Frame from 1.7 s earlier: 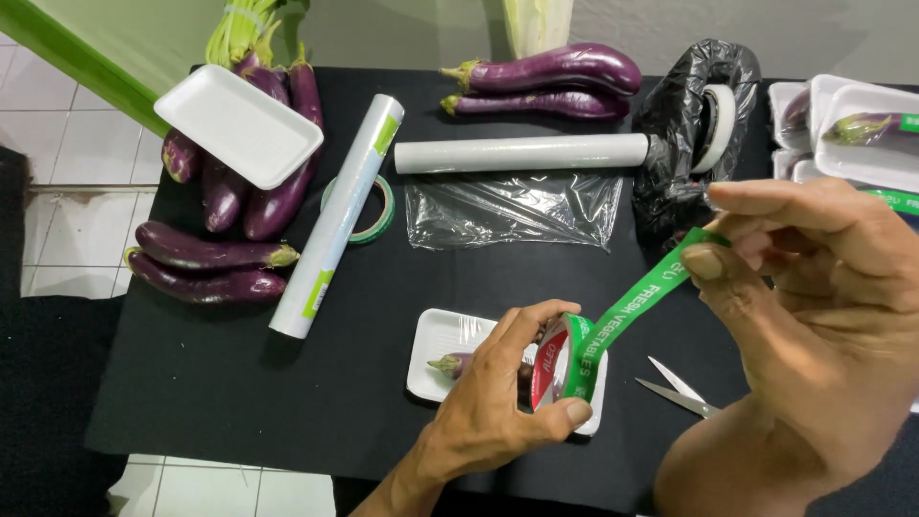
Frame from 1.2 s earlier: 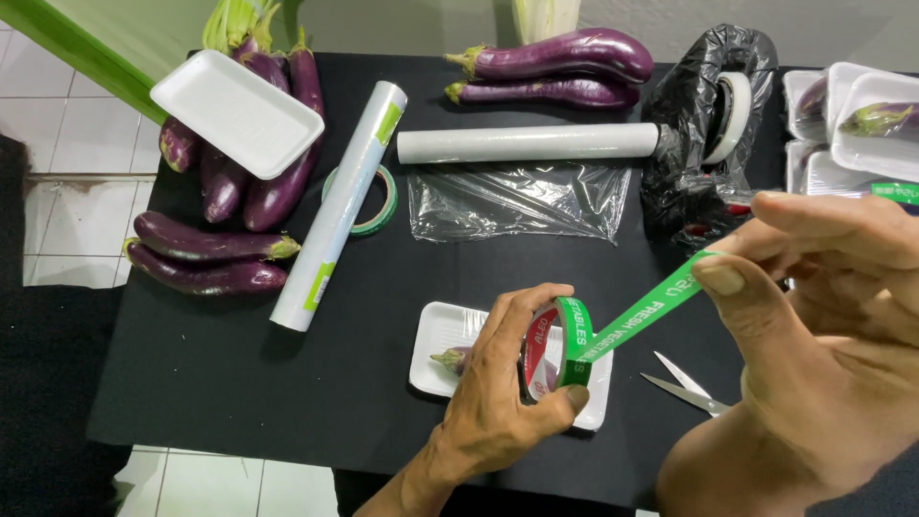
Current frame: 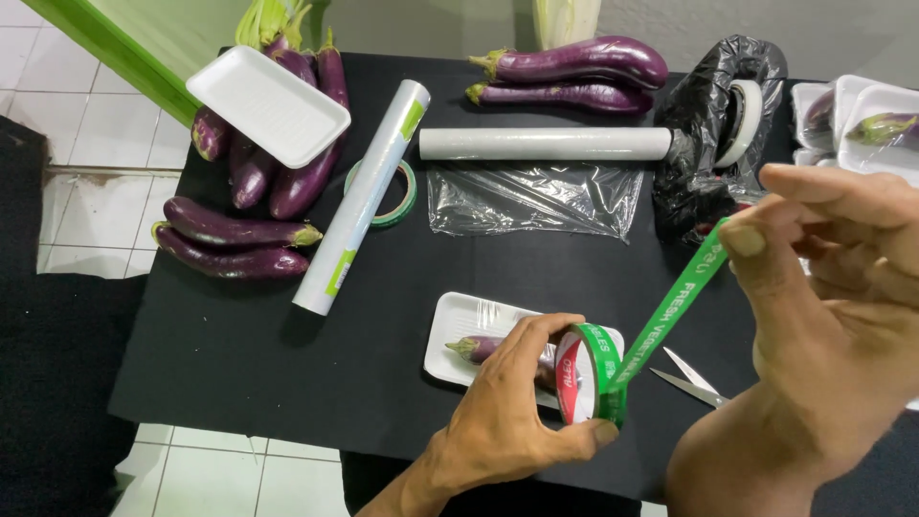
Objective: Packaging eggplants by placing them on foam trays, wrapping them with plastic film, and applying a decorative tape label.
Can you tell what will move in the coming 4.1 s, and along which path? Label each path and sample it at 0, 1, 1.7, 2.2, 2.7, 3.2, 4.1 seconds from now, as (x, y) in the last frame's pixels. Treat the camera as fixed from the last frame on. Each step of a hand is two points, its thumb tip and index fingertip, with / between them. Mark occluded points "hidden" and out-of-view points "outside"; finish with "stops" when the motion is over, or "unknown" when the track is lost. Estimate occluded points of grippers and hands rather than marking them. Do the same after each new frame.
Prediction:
green tape roll with red core: (589, 379) (581, 423) (585, 431) (600, 446) (547, 354) (546, 375) (582, 377)
scissors: (696, 385) (696, 385) (696, 385) (696, 385) (735, 414) (728, 405) (776, 432)
left hand: (610, 435)/(588, 322) (591, 459)/(612, 334) (597, 464)/(616, 322) (609, 490)/(640, 337) (570, 395)/(568, 248) (584, 403)/(578, 267) (571, 396)/(627, 287)
right hand: (727, 216)/(783, 182) (665, 209)/(683, 184) (597, 248)/(595, 238) (593, 261)/(594, 270) (769, 447)/(778, 414) (748, 446)/(763, 394) (756, 482)/(783, 417)

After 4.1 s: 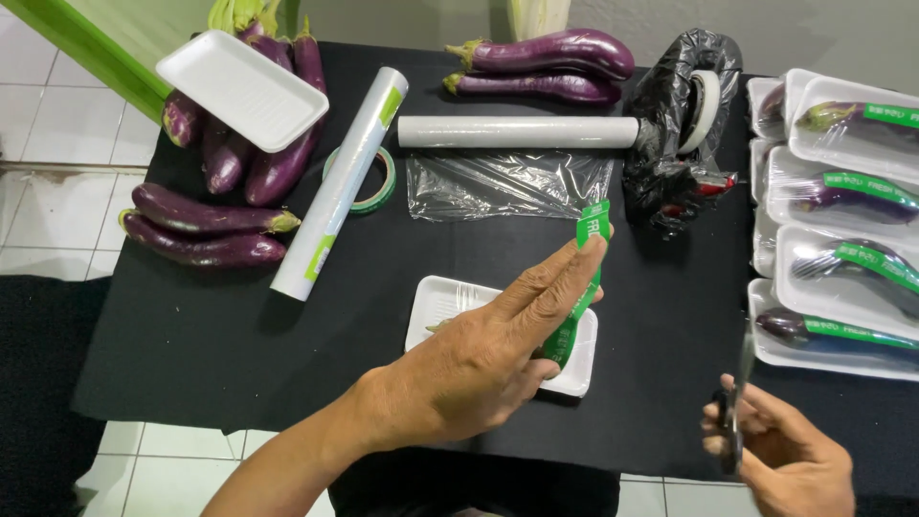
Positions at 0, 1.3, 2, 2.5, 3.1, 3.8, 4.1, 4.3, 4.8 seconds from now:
green tape roll with red core: (556, 345) (553, 357) (554, 363) (577, 409) (580, 403) (548, 331) (605, 324) (624, 300) (664, 265)
scissors: (737, 402) (623, 393) (693, 389) (698, 404) (701, 400) (732, 378) stops
green printed tape strip: hidden hidden hidden hidden hidden (582, 212) (600, 196) (562, 221) (551, 259)
left hand: (546, 367)/(595, 254) (559, 384)/(602, 238) (580, 417)/(602, 239) (598, 460)/(655, 276) (593, 460)/(664, 281) (571, 395)/(581, 209) (637, 382)/(596, 214) (601, 362)/(543, 201) (502, 359)/(517, 215)
right hand: (720, 450)/(743, 388) (556, 402)/(596, 366) (627, 442)/(645, 370) (708, 467)/(675, 390) (713, 455)/(687, 394) (763, 442)/(783, 385) (647, 437)/(670, 357) (612, 350)/(610, 340) (575, 309)/(570, 269)

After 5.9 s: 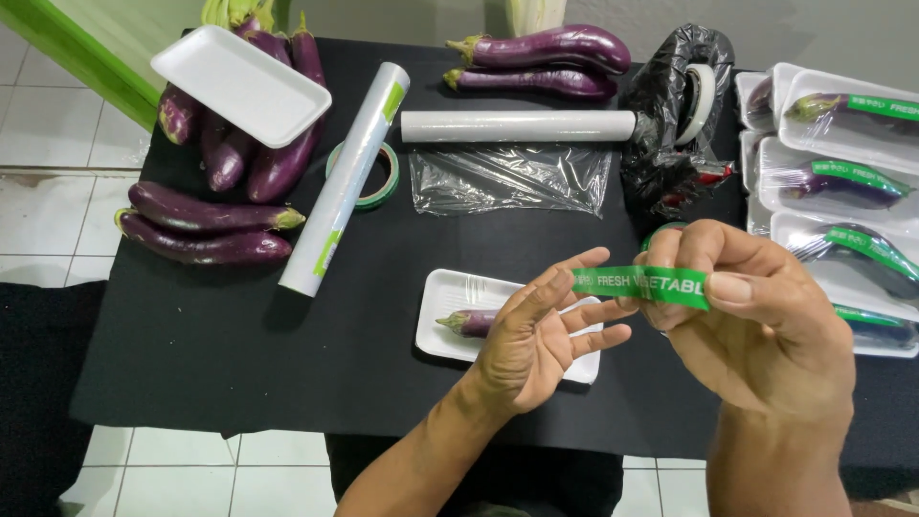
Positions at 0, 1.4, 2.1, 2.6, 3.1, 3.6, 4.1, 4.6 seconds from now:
green printed tape strip: (640, 284) (513, 330) (510, 333) (508, 328) (493, 330) (509, 336) (508, 337) (516, 341)
left hand: (566, 275)/(605, 254) (458, 310)/(447, 280) (459, 318)/(461, 298) (479, 360)/(490, 314) (457, 418)/(479, 332) (448, 404)/(468, 331) (405, 318)/(393, 273) (479, 323)/(418, 259)
right hand: (719, 281)/(700, 306) (562, 334)/(588, 357) (557, 343)/(605, 358) (542, 362)/(512, 326) (524, 378)/(497, 338) (549, 386)/(532, 350) (622, 358)/(619, 333) (554, 354)/(600, 298)

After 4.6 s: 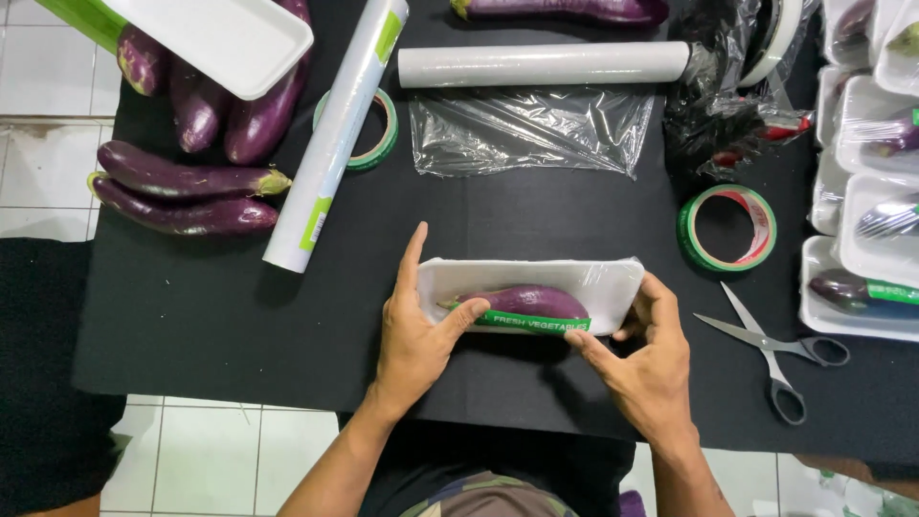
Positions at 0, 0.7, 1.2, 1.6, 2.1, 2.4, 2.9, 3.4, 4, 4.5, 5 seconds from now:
wrapped foam tray with eggplant: (528, 299) (656, 300) outside outside stops
white cling film roll: (543, 65) (543, 65) (543, 65) (543, 65) (543, 65) (537, 61) (544, 85) (587, 264) (543, 267) (544, 274) (543, 287)
green printed tape strip: (528, 320) (667, 323) outside outside outside outside outside hidden hidden hidden hidden
left hand: (486, 302)/(420, 226) (518, 314)/(517, 275) (480, 278)/(485, 254) (481, 279)/(486, 255) (443, 167)/(422, 167) (435, 162)/(427, 167) (424, 194)/(404, 174) (453, 395)/(441, 349) (421, 388)/(409, 349) (415, 376)/(408, 348) (420, 379)/(410, 349)
right hand: (571, 334)/(628, 272) (795, 310)/(781, 268) outside outside (632, 180)/(646, 176) (611, 83)/(608, 34) (605, 112)/(600, 68) (704, 313)/(701, 244) (686, 357)/(686, 360) (647, 388)/(642, 403) (652, 387)/(636, 404)

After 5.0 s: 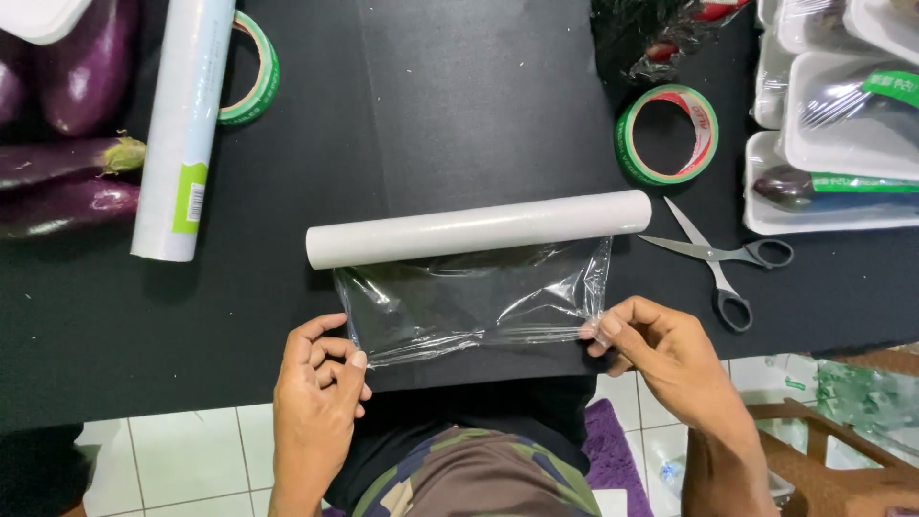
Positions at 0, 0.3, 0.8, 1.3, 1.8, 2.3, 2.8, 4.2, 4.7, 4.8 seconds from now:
white cling film roll: (478, 230) (476, 228) (481, 235) (482, 267) (486, 273) (490, 280) (490, 279) (487, 256) (469, 127) (466, 106)
left hand: (358, 353)/(344, 321) (354, 355)/(338, 324) (362, 373)/(351, 342) (353, 376)/(346, 351) (357, 384)/(350, 359) (363, 384)/(358, 362) (554, 421)/(604, 349) (558, 425)/(588, 356) (567, 370)/(595, 347) (571, 376)/(592, 344)
right hand: (602, 317)/(589, 336) (601, 346)/(614, 328) (605, 349)/(610, 351) (599, 375)/(602, 365) (614, 359)/(615, 372) (608, 368)/(624, 394) (616, 364)/(642, 392) (494, 283)/(494, 209) outside outside

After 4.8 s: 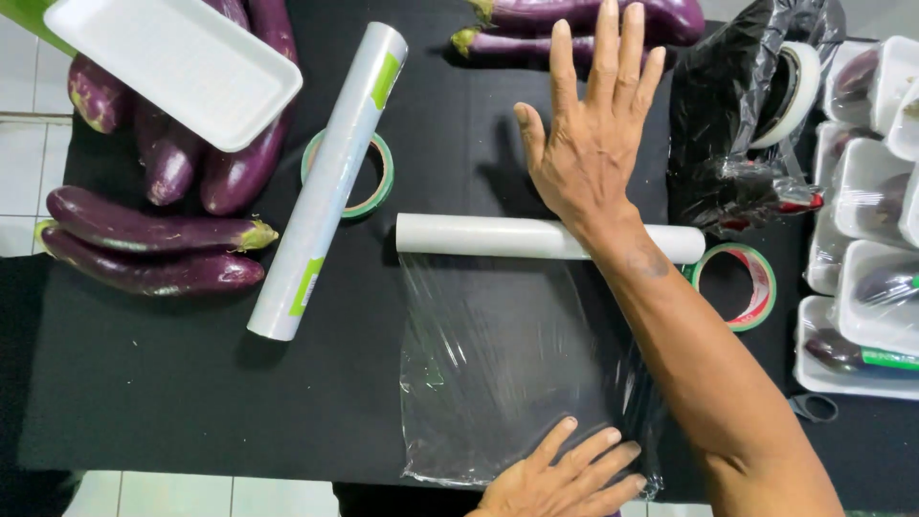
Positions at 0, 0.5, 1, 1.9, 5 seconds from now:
white cling film roll: (550, 238) (528, 254) (541, 245) (544, 145) (543, 83)
left hand: (616, 506)/(640, 476) (605, 504)/(632, 487) outside/(638, 472) (601, 487)/(620, 452) (590, 468)/(592, 444)
right hand: (514, 105)/(557, 25) (480, 266)/(488, 232) (494, 250)/(502, 209) (515, 41)/outside (484, 16)/outside

